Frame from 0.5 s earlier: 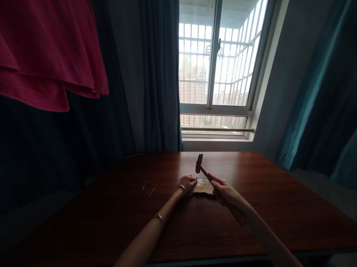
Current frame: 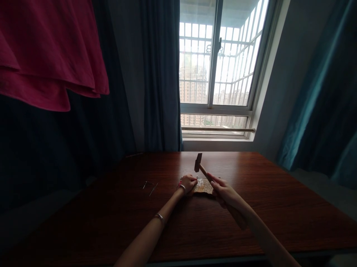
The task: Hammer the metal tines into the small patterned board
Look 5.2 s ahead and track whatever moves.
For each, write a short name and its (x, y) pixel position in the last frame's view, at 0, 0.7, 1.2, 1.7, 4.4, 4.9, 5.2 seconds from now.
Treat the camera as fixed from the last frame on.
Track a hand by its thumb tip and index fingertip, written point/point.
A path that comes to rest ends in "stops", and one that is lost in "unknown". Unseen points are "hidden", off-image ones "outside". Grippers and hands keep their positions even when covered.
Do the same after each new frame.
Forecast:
hammer with wooden handle: (214, 185) (214, 185) (214, 188) (214, 189) (214, 190) (221, 189) (229, 189)
left hand: (198, 181)/(198, 183) (198, 181)/(198, 183) (198, 181)/(198, 183) (197, 181)/(199, 183) (197, 181)/(198, 182) (196, 181)/(197, 179) (197, 189)/(196, 175)
right hand: (211, 183)/(209, 174) (210, 183)/(209, 173) (211, 185)/(208, 175) (210, 187)/(208, 177) (210, 187)/(208, 178) (218, 184)/(216, 175) (224, 185)/(224, 176)

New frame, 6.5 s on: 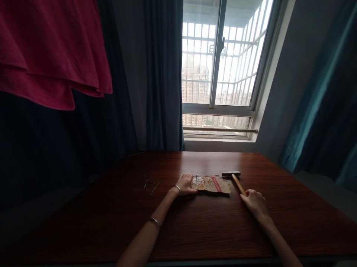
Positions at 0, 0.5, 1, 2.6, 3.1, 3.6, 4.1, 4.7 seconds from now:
thin metal nail: hidden hidden hidden (156, 181) (181, 173) (188, 176) (194, 178) (194, 178)
left hand: (197, 193)/(195, 176) (197, 193)/(194, 175) (193, 195)/(192, 176) (156, 182)/(155, 183) (182, 174)/(182, 172) unknown
right hand: (243, 194)/(244, 196) (242, 196)/(245, 197) (242, 196)/(245, 196) (224, 206)/(220, 207) stops

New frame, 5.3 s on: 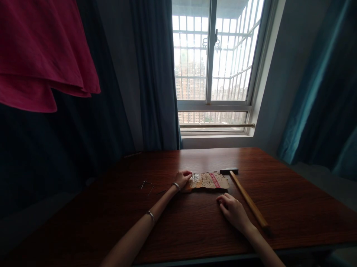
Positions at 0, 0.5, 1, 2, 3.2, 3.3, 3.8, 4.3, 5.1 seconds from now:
hammer with wooden handle: (244, 194) (244, 194) (244, 192) (216, 183) (208, 185) (209, 183) (207, 187) (208, 188) (213, 187)
right hand: (224, 204)/(218, 203) (227, 197)/(222, 195) (240, 190)/(242, 186) (209, 174)/(207, 168) (201, 175)/(198, 170) (201, 175)/(198, 168) (200, 177)/(197, 171) (201, 178)/(198, 171) (205, 176)/(204, 169)

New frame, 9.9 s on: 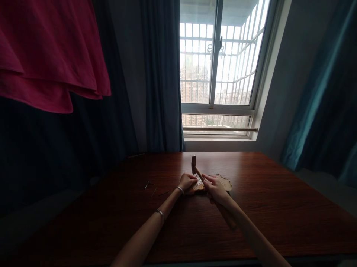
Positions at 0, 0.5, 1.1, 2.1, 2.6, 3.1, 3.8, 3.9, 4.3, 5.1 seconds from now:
hammer with wooden handle: (210, 190) (210, 191) (211, 188) (210, 189) (218, 186) (246, 190) (250, 195) stops
thin metal nail: hidden hidden hidden hidden hidden hidden hidden hidden (152, 185) (166, 190)
left hand: (198, 180)/(197, 180) (198, 180)/(197, 180) (198, 180)/(197, 180) (198, 180)/(197, 180) (196, 181)/(196, 176) (185, 184)/(186, 179) (168, 193)/(169, 195) (162, 188)/(163, 190) (149, 178)/(147, 181) (164, 191)/(163, 196)
right hand: (203, 180)/(201, 173) (203, 181)/(201, 174) (204, 180)/(202, 172) (203, 181)/(202, 173) (212, 176)/(210, 170) (243, 186)/(243, 183) (247, 193)/(248, 195) stops

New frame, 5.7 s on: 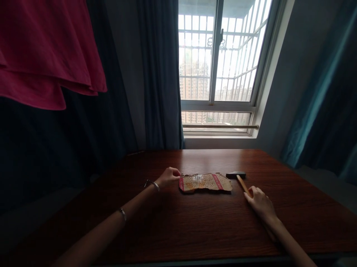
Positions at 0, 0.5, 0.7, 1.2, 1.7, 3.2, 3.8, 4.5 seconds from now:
hammer with wooden handle: (249, 197) (250, 197) (250, 198) (250, 198) (250, 198) (224, 180) (207, 183) (207, 186)
thin metal nail: (181, 175) (190, 175) (192, 175) stops
right hand: (247, 193)/(249, 193) (246, 193)/(249, 193) (246, 193)/(249, 193) (246, 193)/(249, 194) (246, 193)/(249, 194) (217, 172)/(216, 176) (199, 176)/(197, 180) (199, 177)/(195, 181)

